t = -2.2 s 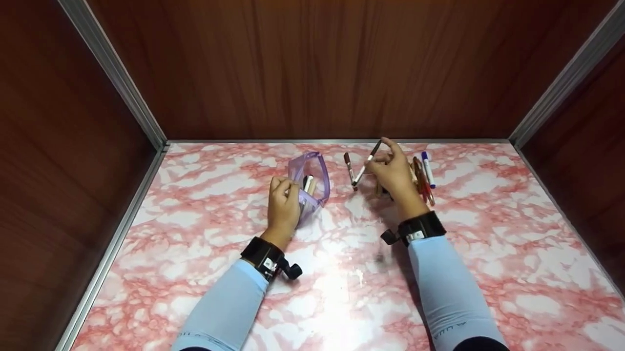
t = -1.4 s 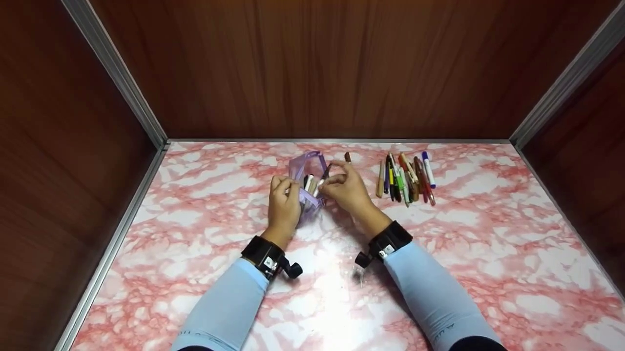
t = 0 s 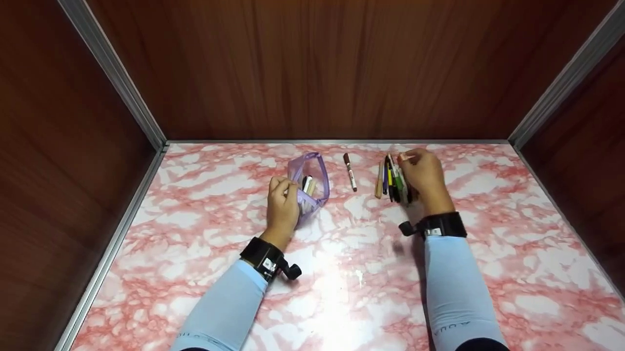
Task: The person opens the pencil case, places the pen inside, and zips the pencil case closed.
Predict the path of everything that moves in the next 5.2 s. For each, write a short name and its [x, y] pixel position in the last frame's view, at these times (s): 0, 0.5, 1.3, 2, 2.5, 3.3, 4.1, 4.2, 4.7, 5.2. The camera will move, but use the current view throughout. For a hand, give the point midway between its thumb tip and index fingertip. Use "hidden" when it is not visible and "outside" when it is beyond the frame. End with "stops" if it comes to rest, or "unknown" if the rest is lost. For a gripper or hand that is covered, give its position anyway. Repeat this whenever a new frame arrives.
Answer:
white marker with blue cap: [427, 168] [427, 166] [428, 172] [429, 173] [432, 161] [367, 161] [311, 186] stops
right hand: [408, 155] [429, 161] [431, 174] [430, 177] [434, 157] [378, 148] [323, 179] [321, 182] [343, 174] [390, 159]

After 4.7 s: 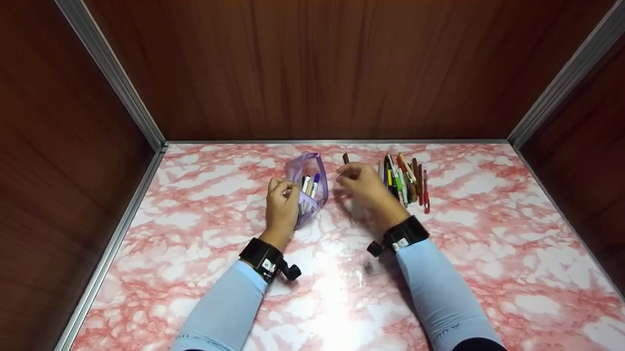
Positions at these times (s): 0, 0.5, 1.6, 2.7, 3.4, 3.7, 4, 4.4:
red pen with clear barrel: [426, 191] hidden hidden [429, 177] [375, 158] [344, 166] [322, 182] [312, 188]
left hand: [302, 185] [300, 185] [290, 181] stops
right hand: [343, 174] [389, 159] [424, 182] [433, 169] [391, 141] [362, 152] [334, 166] [322, 179]

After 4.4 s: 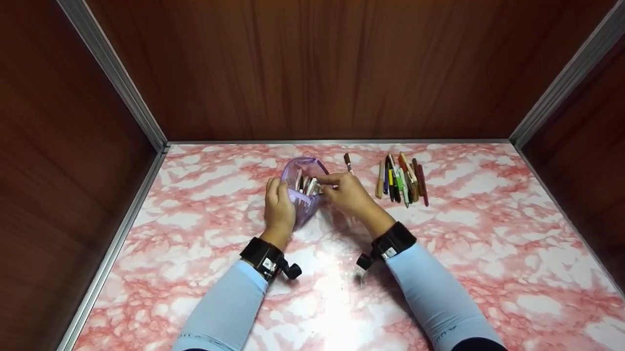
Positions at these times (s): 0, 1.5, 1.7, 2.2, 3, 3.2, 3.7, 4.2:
dark pink pen: [424, 185] [424, 185] [424, 185] [423, 185] [427, 184] [425, 174] [414, 159] [377, 160]
right hand: [323, 179] [431, 169] [428, 174] [423, 180] [427, 180] [428, 169] [428, 142] [392, 143]

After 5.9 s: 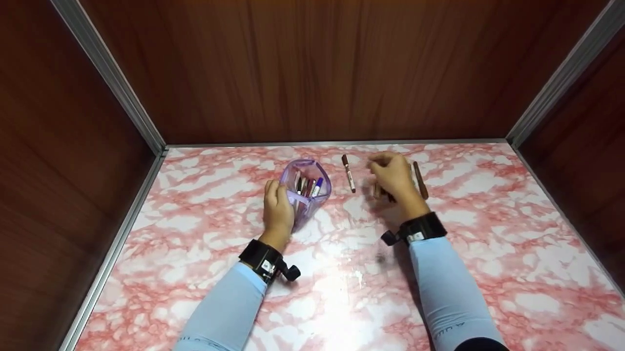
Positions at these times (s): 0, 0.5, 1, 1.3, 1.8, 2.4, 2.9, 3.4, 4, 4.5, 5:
brown pen: [421, 180] [421, 180] [420, 180] [418, 180] [416, 182] [420, 178] [412, 166] [377, 165] [330, 178] [314, 188] hidden
right hand: [374, 158] [416, 161] [421, 168] [420, 169] [418, 181] [428, 163] [423, 147] [390, 149] [347, 163] [325, 177] [331, 178]

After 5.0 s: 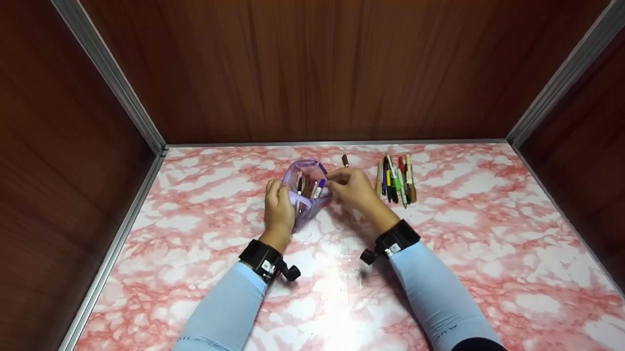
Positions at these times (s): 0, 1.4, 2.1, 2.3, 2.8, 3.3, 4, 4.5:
cream pen: [409, 172] [409, 172] [410, 172] [412, 173] [415, 169] [397, 156] [367, 164] [334, 172]
right hand: [331, 178] [423, 162] [415, 177] [416, 179] [418, 166] [405, 158] [373, 156] [343, 160]

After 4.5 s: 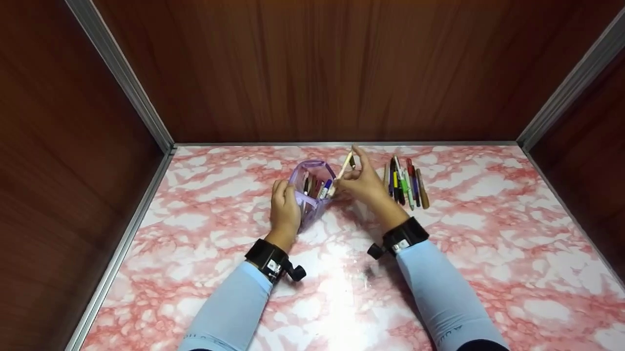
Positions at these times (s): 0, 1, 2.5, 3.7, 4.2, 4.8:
cream pen: [341, 173] [312, 187] hidden hidden hidden hidden
tan wooden pen: [423, 188] [423, 188] [420, 186] [409, 174] [374, 167] [334, 180]
right hand: [349, 161] [323, 177] [420, 174] [416, 154] [389, 149] [346, 168]

